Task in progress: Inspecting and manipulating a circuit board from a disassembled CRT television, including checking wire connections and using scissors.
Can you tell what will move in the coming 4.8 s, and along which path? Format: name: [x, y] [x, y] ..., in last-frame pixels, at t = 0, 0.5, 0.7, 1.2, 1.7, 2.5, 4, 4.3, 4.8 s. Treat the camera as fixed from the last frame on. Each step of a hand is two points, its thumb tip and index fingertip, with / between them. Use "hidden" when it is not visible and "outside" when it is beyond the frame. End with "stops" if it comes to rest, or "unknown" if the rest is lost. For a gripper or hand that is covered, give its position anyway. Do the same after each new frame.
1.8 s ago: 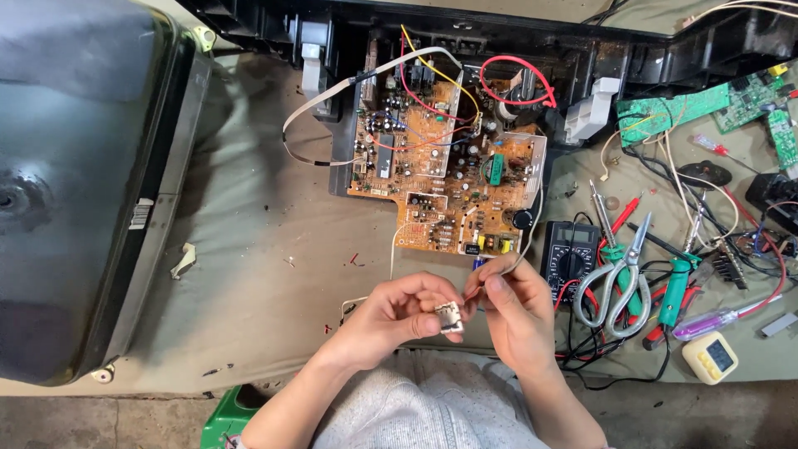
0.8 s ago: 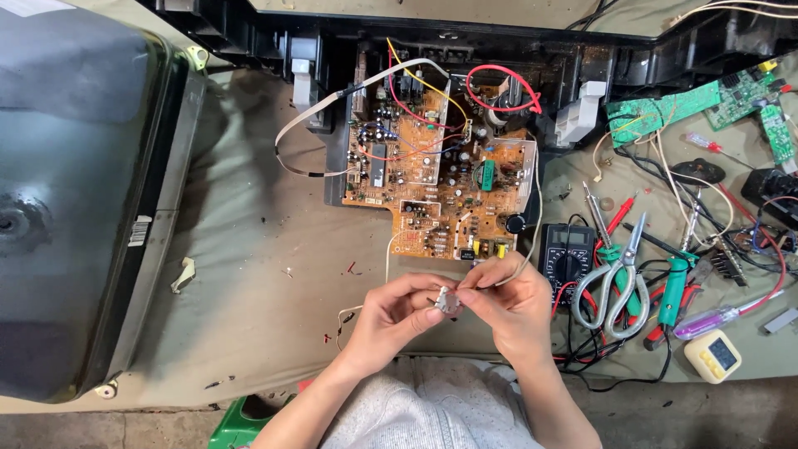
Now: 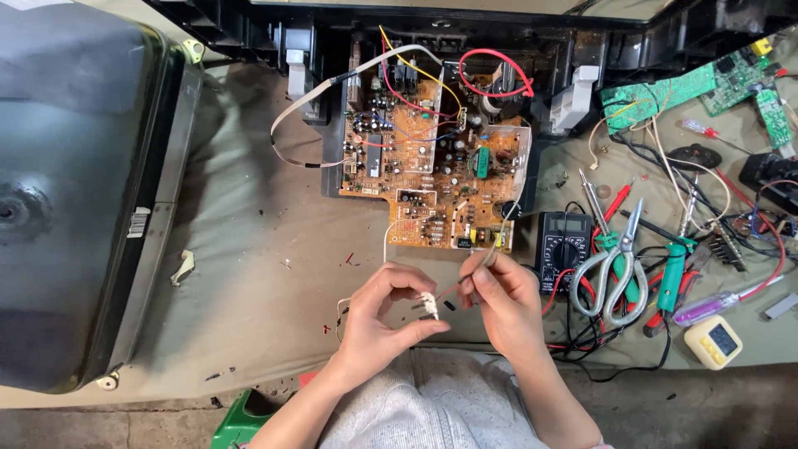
small white switch with wire: [429, 304] [426, 313] [437, 313] [449, 293] [445, 285] [437, 286] [386, 276] [392, 273] [392, 261]
grey-handled scissors: [618, 264] [618, 264] [618, 264] [618, 264] [618, 264] [618, 264] [628, 266] [586, 330] [472, 343]
left hand: [447, 326]/[430, 290] [431, 331]/[421, 301] [427, 332]/[426, 304] [433, 302]/[439, 274] [433, 300]/[438, 290] [416, 301]/[423, 295] [371, 285]/[392, 254] [376, 280]/[406, 249] [377, 265]/[394, 240]
right hand: [479, 272]/[467, 278] [452, 298]/[442, 301] [461, 297]/[446, 301] [472, 293]/[464, 293] [464, 289]/[458, 284] [434, 309]/[435, 265] [597, 292]/[651, 271] [550, 370]/[535, 325] [485, 368]/[432, 326]

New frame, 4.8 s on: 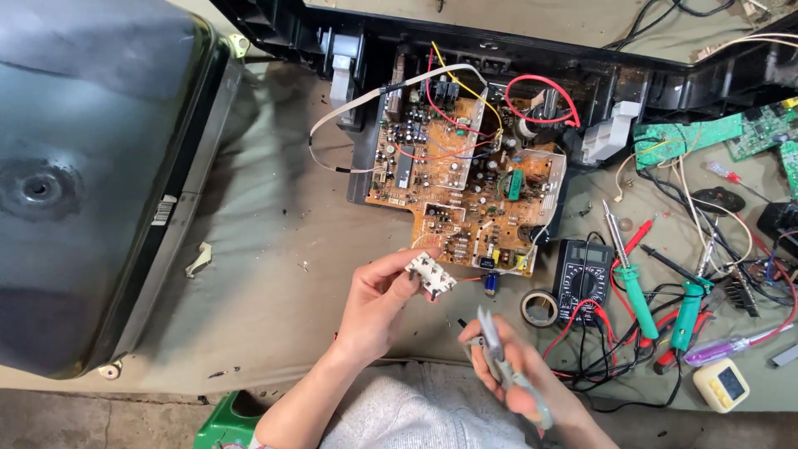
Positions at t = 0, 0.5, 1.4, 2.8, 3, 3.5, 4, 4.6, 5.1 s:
grey-handled scissors: [505, 365] [482, 362] [487, 367] [488, 360] [479, 357] [479, 352] [468, 353] [473, 348] [481, 344]
left hand: [416, 277]/[432, 253] [417, 274]/[444, 265] [420, 270]/[440, 255] [409, 274]/[422, 261] [410, 278]/[424, 268] [416, 281]/[431, 274] [411, 284]/[431, 273] [426, 309]/[445, 273] [434, 295]/[450, 260]
right hand: [526, 393]/[460, 343] [508, 393]/[445, 369] [484, 401]/[454, 347] [511, 380]/[449, 362] [498, 376]/[442, 360] [495, 377]/[442, 352] [478, 376]/[432, 354] [508, 360]/[438, 377] [516, 351]/[446, 376]

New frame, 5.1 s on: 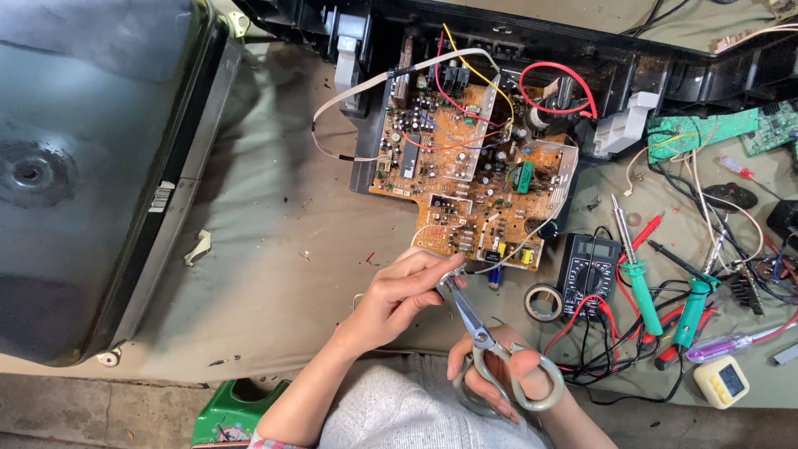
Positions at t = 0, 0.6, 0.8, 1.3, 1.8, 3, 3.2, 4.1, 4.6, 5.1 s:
small white switch with wire: [451, 276] [437, 255] [408, 243] [421, 280] [481, 316] [474, 297] [472, 294] [658, 247] [608, 241] [607, 235]
grey-handled scissors: [491, 349] [482, 357] [565, 353] [647, 242] [637, 234] stops
orange TV circuit board: [474, 168] [474, 168] [474, 168] [474, 168] [474, 168] [474, 168] [474, 168] [514, 175] [528, 179] [514, 177]
left hand: [442, 295]/[460, 260] [423, 272]/[450, 234] [393, 248]/[423, 215] [416, 287]/[438, 267] [460, 316]/[456, 304] [466, 316]/[477, 284] [461, 308]/[470, 280] [508, 281]/[520, 273] [541, 275]/[565, 224] [399, 185]/[379, 153]
right hand: [526, 355]/[450, 376] [533, 378]/[438, 362] [580, 313]/[536, 303] [648, 261]/[680, 248] [492, 333]/[482, 276] [466, 314]/[474, 292] [465, 311]/[470, 291] [633, 260]/[655, 245] [600, 249]/[603, 237] [607, 238]/[602, 227]

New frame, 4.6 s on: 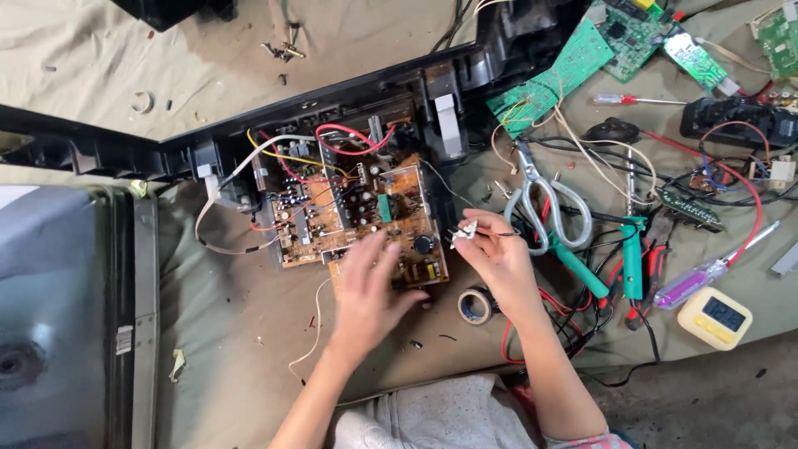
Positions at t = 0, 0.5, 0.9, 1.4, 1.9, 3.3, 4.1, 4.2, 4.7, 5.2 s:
small white switch with wire: [464, 232] [459, 228] [451, 233] [448, 232] [443, 231] [451, 278] [537, 233] [516, 192] [529, 179] [549, 261]
orange TV circuit board: [352, 215] [351, 215] [342, 220] [339, 222] [336, 225] [342, 263] [351, 253] [344, 258] [347, 276] [344, 313]
black TV front frame with speakers: [318, 106] [318, 106] [318, 106] [318, 106] [314, 113] [339, 140] [315, 187] [307, 182] [313, 186] [322, 204]
left hand: [418, 286]/[392, 241] [266, 260]/[245, 240] [261, 270]/[241, 268] [260, 272]/[242, 263] [269, 277]/[259, 260] [281, 310]/[255, 279] [258, 335]/[266, 316] [257, 333]/[268, 313] [265, 393]/[263, 318] [239, 404]/[255, 328]
right hand: [455, 244]/[462, 229] [454, 232]/[456, 221] [445, 239]/[448, 231] [435, 237]/[444, 228] [429, 236]/[442, 225] [441, 278]/[454, 290] [513, 234]/[517, 229] [518, 199]/[520, 180] [523, 180]/[526, 183] [548, 254]/[555, 241]

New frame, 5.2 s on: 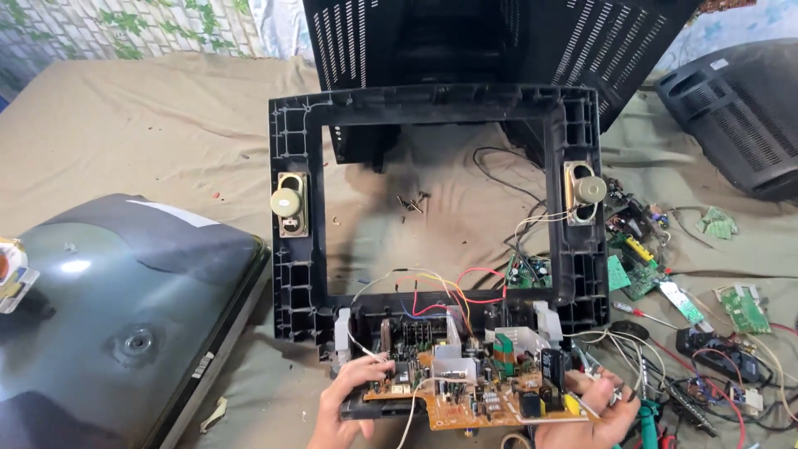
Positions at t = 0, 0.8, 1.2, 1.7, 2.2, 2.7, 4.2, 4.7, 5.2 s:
small white switch with wire: [606, 389] [604, 353] [613, 375] [611, 424] [610, 436] [605, 421] [684, 431] [727, 433] [515, 387]
orange TV circuit board: [461, 380] [466, 349] [461, 368] [462, 401] [468, 423] [467, 421] [467, 434] [470, 433] [463, 432]
black TV front frame with speakers: [436, 306] [430, 305] [437, 308] [446, 310] [456, 318] [463, 313] [452, 323] stops
left hand: [375, 424]/[384, 374] [380, 394]/[382, 361] [373, 398]/[378, 364] [348, 404]/[379, 379] outside/[485, 382] outside/[521, 448] [465, 403]/[483, 361] [471, 402]/[480, 351] [484, 410]/[481, 384]
right hand: [609, 381]/[609, 379] [610, 359]/[607, 351] [611, 380]/[606, 370] [629, 429]/[609, 417] [621, 444]/[605, 432] [613, 421]/[592, 415] [669, 421]/[695, 413] [706, 419]/[736, 428] [504, 397]/[505, 364]

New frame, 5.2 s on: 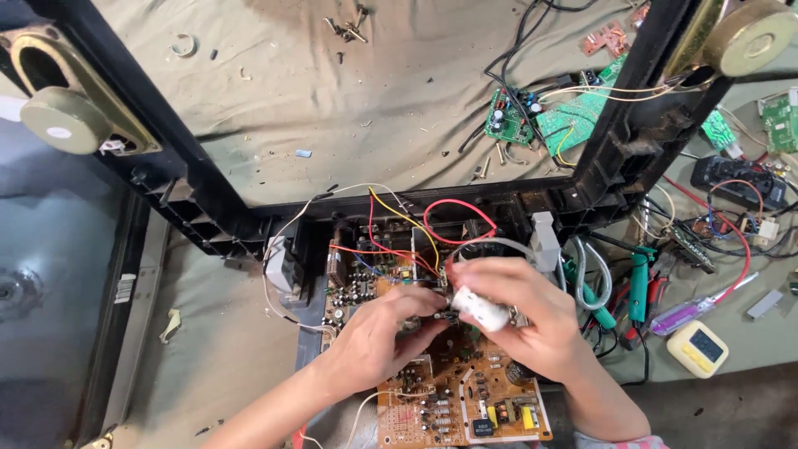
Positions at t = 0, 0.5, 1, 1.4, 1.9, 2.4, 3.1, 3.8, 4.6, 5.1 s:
small white switch with wire: [479, 308] [444, 320] [435, 301] [435, 303] [456, 336] [470, 345] [480, 368] [489, 392] [680, 334] [412, 231]
left hand: [441, 330]/[434, 306] [442, 360]/[431, 286] [424, 320]/[434, 289] [419, 315]/[434, 297] [418, 347]/[444, 333] [437, 358]/[464, 345] [432, 338]/[450, 337] [458, 278]/[485, 254] [437, 283]/[454, 257] [441, 302]/[459, 264]
right hand: [465, 319]/[463, 282] [454, 314]/[441, 292] [459, 309]/[459, 299] [474, 319]/[467, 312] [447, 357]/[470, 324] [474, 408]/[485, 355] [451, 367]/[462, 328] [494, 399]/[487, 362] [681, 343]/[693, 323] [549, 285]/[524, 271]

